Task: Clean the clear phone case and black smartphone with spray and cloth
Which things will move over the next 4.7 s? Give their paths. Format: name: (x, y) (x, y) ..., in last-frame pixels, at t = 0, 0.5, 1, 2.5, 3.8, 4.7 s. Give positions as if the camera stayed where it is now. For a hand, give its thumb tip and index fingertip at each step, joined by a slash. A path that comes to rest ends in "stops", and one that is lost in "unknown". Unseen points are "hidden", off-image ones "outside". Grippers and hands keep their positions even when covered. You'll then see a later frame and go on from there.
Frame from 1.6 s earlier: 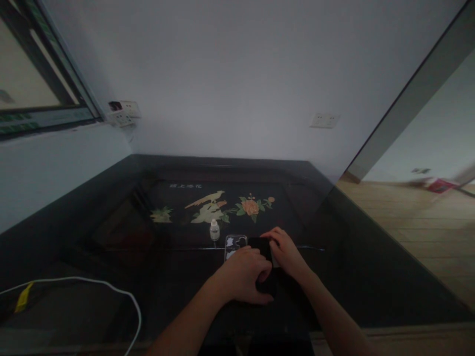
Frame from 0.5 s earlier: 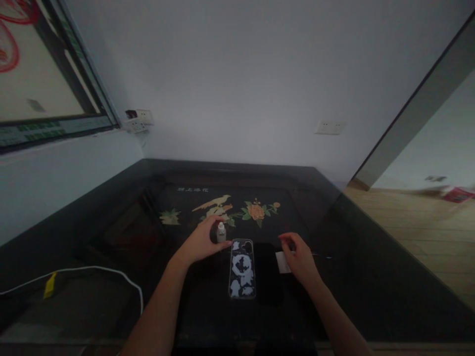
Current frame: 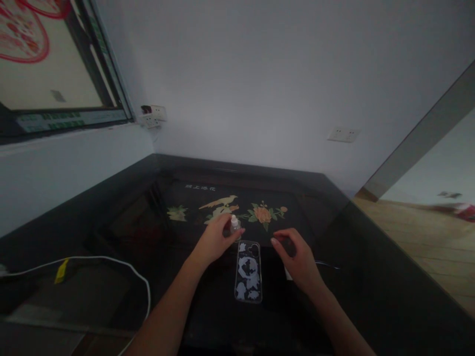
small clear spray bottle: (235, 228) (243, 241) (243, 241) (241, 242) (234, 234) (229, 233)
white spray pump top with tube: (234, 219) (253, 235) (250, 234) (251, 233) (276, 215) (301, 227)
left hand: (241, 230)/(234, 230) (246, 246)/(248, 239) (247, 243)/(246, 237) (247, 244)/(248, 238) (241, 237)/(236, 232) (233, 234)/(229, 232)
right hand: (274, 240)/(274, 236) (245, 239)/(249, 235) (247, 238)/(252, 223) (246, 237)/(252, 225) (275, 217)/(277, 212) (306, 226)/(302, 219)

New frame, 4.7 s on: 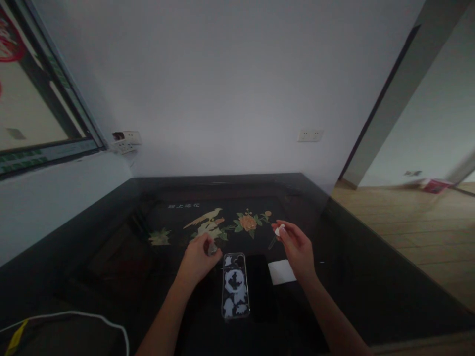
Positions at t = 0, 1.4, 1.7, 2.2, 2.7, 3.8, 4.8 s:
white spray pump top with tube: (279, 230) (286, 247) (272, 235) (220, 229) (215, 240) (215, 246) (215, 247)
left hand: (217, 249)/(212, 249) (218, 260)/(220, 242) (216, 261)/(219, 247) (219, 262)/(218, 250) (219, 262)/(223, 240) unknown
right hand: (281, 229)/(277, 223) (284, 246)/(284, 243) (270, 235)/(270, 231) (215, 234)/(217, 229) (213, 243)/(212, 239) (216, 250)/(208, 241) (215, 250)/(213, 240)

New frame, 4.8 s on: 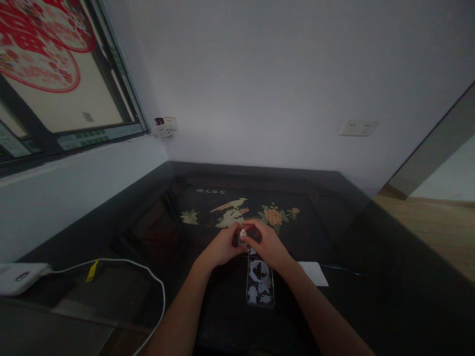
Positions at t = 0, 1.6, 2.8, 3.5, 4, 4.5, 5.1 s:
small white cloth: (314, 274) (314, 274) (314, 274) (307, 273) (312, 270) (313, 257) (301, 238)
left hand: (247, 250)/(246, 235) (248, 250)/(246, 234) (245, 245)/(244, 231) (279, 276)/(279, 262) (308, 332)/(310, 303) (275, 259)/(268, 263) (253, 254)/(250, 259)
right hand: (243, 237)/(242, 227) (246, 237)/(242, 226) (261, 233)/(258, 229) (307, 269)/(313, 276) (315, 268)/(316, 272) (315, 253)/(315, 258) (302, 237)/(301, 242)

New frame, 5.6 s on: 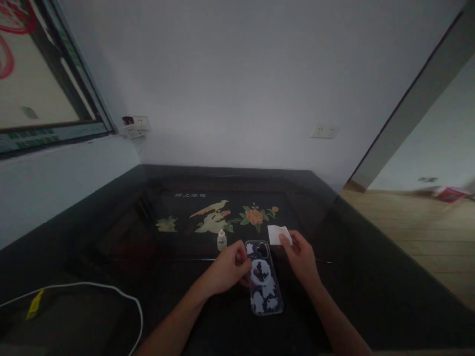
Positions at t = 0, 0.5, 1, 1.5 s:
small white cloth: (279, 235) (260, 263) (263, 297) (257, 256)
clear patterned phone case: (263, 277) (258, 275) (248, 273) (251, 271)
left hand: (258, 261)/(247, 259) (256, 252)/(252, 248) (251, 248)/(247, 246) (249, 246)/(246, 244)
right hand: (281, 236)/(281, 237) (272, 272)/(257, 263) (275, 298)/(262, 288) (268, 263)/(254, 254)

